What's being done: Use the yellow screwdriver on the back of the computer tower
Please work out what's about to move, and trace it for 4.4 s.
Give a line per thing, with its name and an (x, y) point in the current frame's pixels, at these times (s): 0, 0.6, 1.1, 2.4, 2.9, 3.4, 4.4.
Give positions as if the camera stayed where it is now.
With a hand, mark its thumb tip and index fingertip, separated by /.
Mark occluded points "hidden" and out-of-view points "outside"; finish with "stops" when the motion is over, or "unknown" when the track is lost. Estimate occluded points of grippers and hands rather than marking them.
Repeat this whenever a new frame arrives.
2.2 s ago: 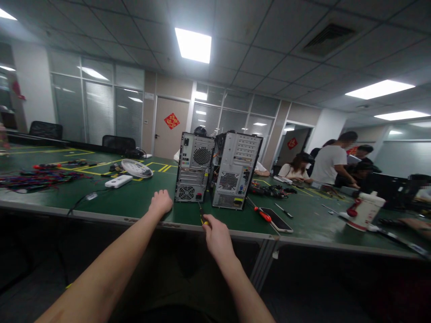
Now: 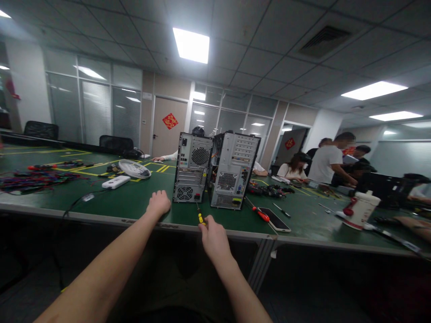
right hand: (202, 225)/(202, 222) (202, 226)/(201, 221) (201, 227)/(201, 223) (203, 222)/(201, 215) stops

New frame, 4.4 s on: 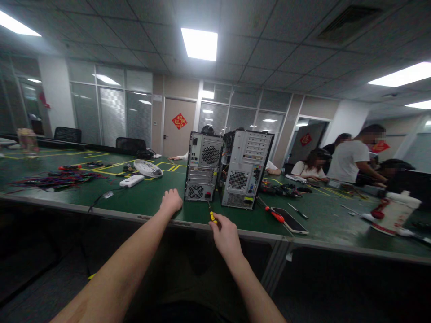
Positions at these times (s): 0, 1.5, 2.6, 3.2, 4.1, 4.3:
left hand: (178, 197)/(176, 194) (178, 197)/(176, 194) (180, 192)/(177, 194) (192, 193)/(186, 186) stops

